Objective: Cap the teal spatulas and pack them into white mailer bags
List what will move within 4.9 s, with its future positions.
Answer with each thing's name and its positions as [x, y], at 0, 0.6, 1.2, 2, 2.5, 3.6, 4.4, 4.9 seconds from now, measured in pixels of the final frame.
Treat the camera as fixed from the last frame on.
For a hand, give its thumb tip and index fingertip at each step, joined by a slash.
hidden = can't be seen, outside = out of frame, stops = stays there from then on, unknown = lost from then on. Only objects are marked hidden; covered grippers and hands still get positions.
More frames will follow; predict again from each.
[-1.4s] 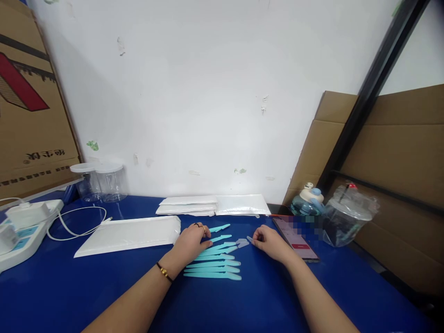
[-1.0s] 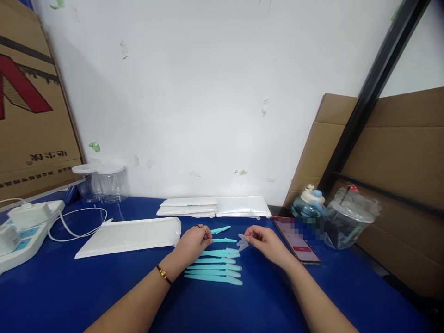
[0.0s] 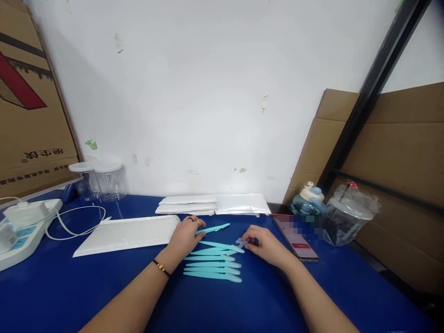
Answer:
bunch of teal spatulas: [214, 263] [214, 263] [214, 263] [214, 263] [214, 263] [223, 277] [234, 285] [249, 329]
teal spatula: [214, 228] [219, 229] [222, 231] [226, 247] hidden hidden hidden hidden
clear plastic cap: [242, 241] [243, 232] [238, 232] [241, 251] hidden hidden hidden hidden
left hand: [204, 232]/[205, 228] [205, 226]/[205, 230] [211, 228]/[211, 231] [210, 240]/[210, 240] [217, 243]/[216, 245] [219, 281]/[220, 267] [245, 262]/[245, 265] [269, 308]/[246, 302]
right hand: [248, 244]/[243, 244] [246, 233]/[247, 237] [239, 233]/[238, 235] [239, 239]/[236, 244] [231, 243]/[230, 248] [229, 279]/[222, 264] [213, 236]/[217, 247] [248, 284]/[225, 259]

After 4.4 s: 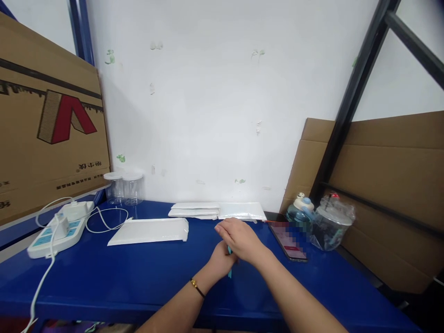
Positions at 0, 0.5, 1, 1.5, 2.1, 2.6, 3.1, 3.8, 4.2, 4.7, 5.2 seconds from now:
white mailer bag: [150, 231] [150, 231] [148, 231] [170, 219] [220, 236] [220, 244] [219, 253] [232, 224] [240, 205] stops
bunch of teal spatulas: [230, 256] [236, 266] [273, 250] [268, 242] [251, 179] [235, 185] hidden hidden hidden hidden hidden
left hand: [241, 252]/[241, 255] [252, 270]/[239, 273] [171, 259]/[181, 218] [180, 228]/[185, 210] [220, 231]/[241, 224] [223, 220]/[243, 215] [221, 211]/[247, 216] [214, 215]/[235, 230] [197, 214]/[203, 216] [192, 212]/[196, 213] [190, 206]/[196, 207]
right hand: [217, 226]/[219, 236] [238, 252]/[225, 242] [262, 233]/[264, 241] [260, 226]/[255, 237] [247, 166]/[243, 182] [224, 193]/[222, 190] [235, 197]/[233, 195] [258, 205]/[254, 207] [253, 201]/[253, 205] [215, 211]/[210, 205] [205, 198]/[203, 198]

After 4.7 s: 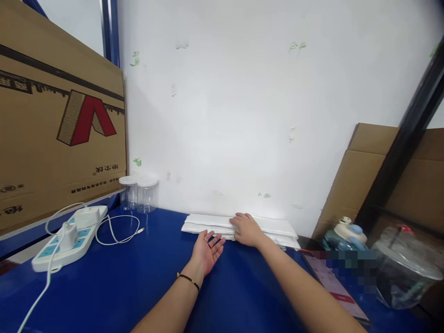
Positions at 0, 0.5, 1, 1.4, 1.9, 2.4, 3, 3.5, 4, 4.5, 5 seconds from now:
white mailer bag: [210, 219] [205, 219] [231, 253] [232, 244] [226, 241] [222, 232] [184, 228] [165, 256] [162, 253] stops
bunch of teal spatulas: hidden hidden hidden hidden hidden [257, 270] [251, 268] [253, 281] [262, 287] stops
teal spatula: hidden hidden hidden hidden hidden hidden hidden [230, 256] [241, 263] [247, 258] [248, 255]
left hand: [210, 230]/[215, 231] [209, 224]/[215, 224] [222, 230]/[217, 214] [207, 223]/[207, 221] [216, 212]/[210, 207] [210, 202]/[208, 199] [211, 234]/[207, 208] [196, 295]/[205, 249] [231, 261]/[231, 251] [241, 253]/[240, 258] [240, 250]/[239, 255]
right hand: [237, 231]/[231, 222] [228, 215]/[224, 214] [252, 254]/[249, 253] [258, 262]/[257, 262] [273, 272]/[258, 258] [244, 269]/[242, 261] [256, 272]/[253, 268] [247, 299]/[246, 264] [266, 261]/[260, 256] [262, 262]/[258, 259] [260, 259]/[258, 262]

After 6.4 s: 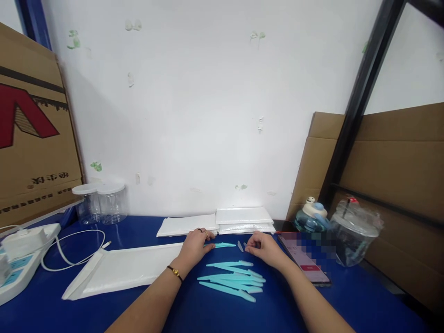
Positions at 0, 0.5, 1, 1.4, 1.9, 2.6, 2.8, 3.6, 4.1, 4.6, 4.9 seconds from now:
left hand: [214, 246]/[215, 240] [212, 247]/[213, 251] [225, 265]/[224, 263] [209, 247]/[209, 252] [223, 275]/[222, 271] [214, 249]/[214, 245] [225, 266]/[223, 262] [222, 269]/[222, 270] [215, 257]/[213, 251] [220, 262]/[221, 267] [208, 249]/[209, 249]
right hand: [246, 252]/[248, 251] [244, 254]/[246, 254] [250, 272]/[249, 267] [246, 255]/[248, 254] [242, 275]/[242, 272] [253, 267]/[254, 265] [254, 284]/[254, 277] [247, 269]/[246, 268] [246, 266]/[247, 264] [242, 268]/[245, 267] [249, 256]/[250, 255]

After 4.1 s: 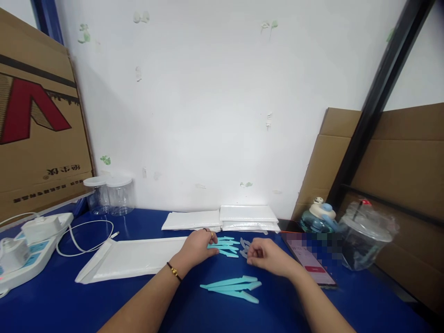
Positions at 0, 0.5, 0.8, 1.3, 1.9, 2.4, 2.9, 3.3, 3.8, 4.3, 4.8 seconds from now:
teal spatula: [232, 293] [232, 293] [232, 293] [232, 293] [232, 293] [237, 268] hidden hidden hidden hidden hidden
teal spatula: hidden hidden hidden hidden hidden hidden hidden hidden hidden [232, 248] [225, 286]
clear plastic cap: hidden hidden hidden hidden hidden hidden hidden hidden hidden [244, 248] [245, 282]
left hand: [218, 252]/[216, 246] [222, 258]/[224, 263] [211, 244]/[212, 245] [227, 277]/[226, 275] [219, 252]/[218, 246] [232, 275]/[230, 272] [223, 251]/[222, 253] [226, 244]/[228, 257] [226, 242]/[225, 255] [227, 248]/[225, 257] [227, 262]/[228, 260]
right hand: [249, 263]/[250, 261] [244, 265]/[247, 264] [252, 254]/[253, 253] [252, 279]/[250, 279] [256, 247]/[254, 250] [248, 275]/[249, 274] [260, 248]/[256, 249] [259, 264]/[257, 262] [253, 245]/[255, 246] [246, 252]/[246, 251] [245, 274]/[246, 274]

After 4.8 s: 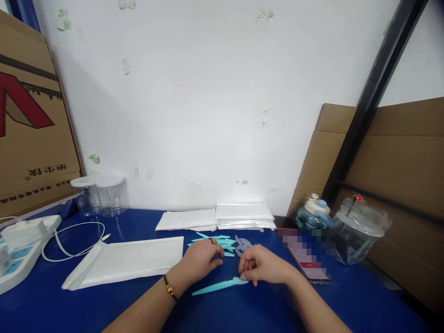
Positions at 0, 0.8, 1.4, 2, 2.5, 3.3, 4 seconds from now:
teal spatula: hidden [230, 260] [222, 275] stops
teal spatula: hidden hidden [223, 254] [227, 261] [227, 261] [226, 271] [226, 271]
teal spatula: hidden hidden hidden hidden hidden [223, 249] [229, 261]
left hand: [223, 262]/[224, 259] [227, 258]/[222, 262] [217, 255]/[216, 254] [220, 261]/[218, 263] [219, 261]/[216, 262] [215, 249]/[214, 253] [220, 259]/[221, 266]
right hand: [241, 273]/[242, 273] [245, 262]/[243, 263] [257, 253]/[253, 252] [244, 258]/[243, 264] [248, 259]/[246, 262] [250, 252]/[248, 250] [242, 265]/[241, 266]

